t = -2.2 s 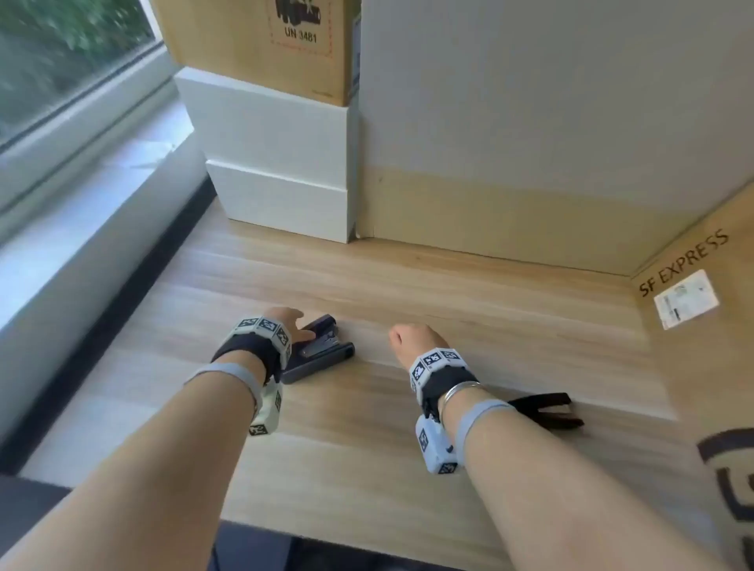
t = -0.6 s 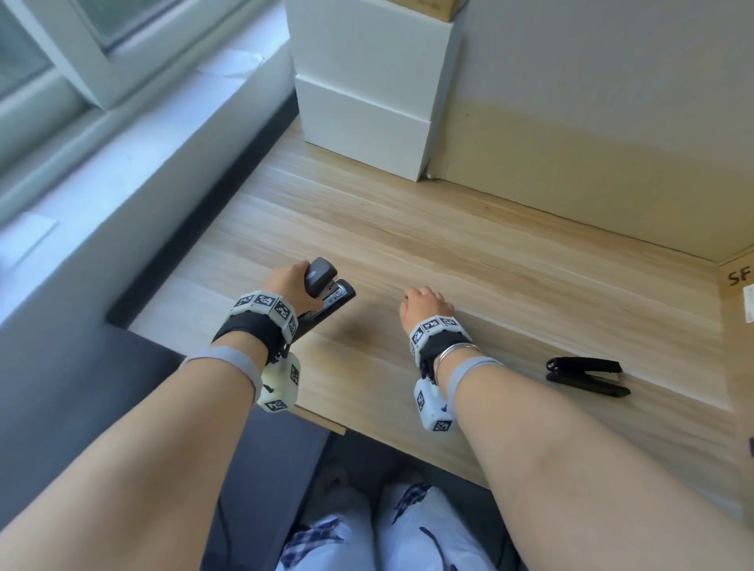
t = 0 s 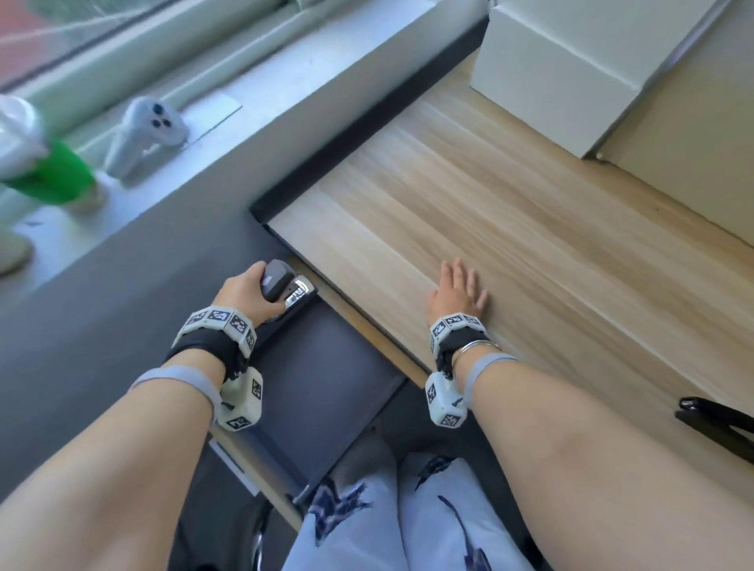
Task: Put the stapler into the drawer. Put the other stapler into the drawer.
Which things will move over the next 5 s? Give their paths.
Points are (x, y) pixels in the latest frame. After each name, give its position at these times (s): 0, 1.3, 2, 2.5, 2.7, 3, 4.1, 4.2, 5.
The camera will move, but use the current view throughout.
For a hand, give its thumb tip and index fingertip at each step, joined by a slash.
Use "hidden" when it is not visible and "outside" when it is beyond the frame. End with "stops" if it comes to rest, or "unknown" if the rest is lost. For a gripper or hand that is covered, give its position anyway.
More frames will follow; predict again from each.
large dark gray stapler: (283, 297) (299, 335) stops
slim black stapler: (721, 426) (721, 426) (721, 426) (721, 426) (721, 426) (721, 426) (685, 384) (682, 377) (564, 318)
left hand: (282, 302)/(269, 289) (298, 356)/(287, 345) (303, 333)/(298, 321) (389, 275)/(383, 265) (460, 283)/(460, 275) (552, 314)/(559, 305) (578, 326)/(583, 326) (585, 329)/(582, 328) (579, 333)/(565, 309)
right hand: (440, 291)/(448, 260) (423, 292)/(442, 261) (423, 295)/(440, 264) (487, 292)/(492, 283) (587, 327)/(588, 318) (700, 413)/(715, 396) (695, 394)/(714, 391) (687, 379)/(699, 380) (613, 319)/(600, 301)

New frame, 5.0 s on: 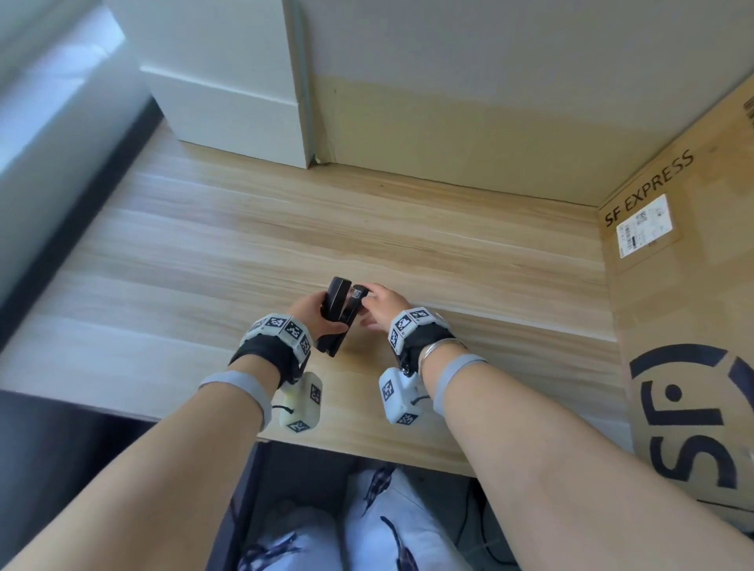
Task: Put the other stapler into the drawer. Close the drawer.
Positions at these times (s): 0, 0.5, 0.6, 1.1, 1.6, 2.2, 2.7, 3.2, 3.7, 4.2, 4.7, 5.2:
slim black stapler: (339, 314) (202, 366) (168, 394) (133, 493) (180, 475) (191, 468) (180, 481) (180, 481) (180, 481) hidden hidden hidden
gray drawer with wooden front: (243, 500) (243, 500) (243, 500) (243, 500) (243, 500) (243, 500) (243, 500) (212, 506) (220, 480) (221, 436) (230, 422) (225, 427)
left hand: (344, 326)/(333, 308) (203, 381)/(194, 362) (169, 409)/(163, 390) (134, 513)/(129, 492) (176, 492)/(173, 484) (195, 493)/(180, 479) outside outside (94, 570)/outside (150, 444)/(136, 458) (184, 423)/(175, 427) (183, 425)/(177, 427)
right hand: (365, 299)/(357, 286) (301, 324)/(298, 305) (285, 327)/(287, 304) (250, 348)/(266, 313) stops

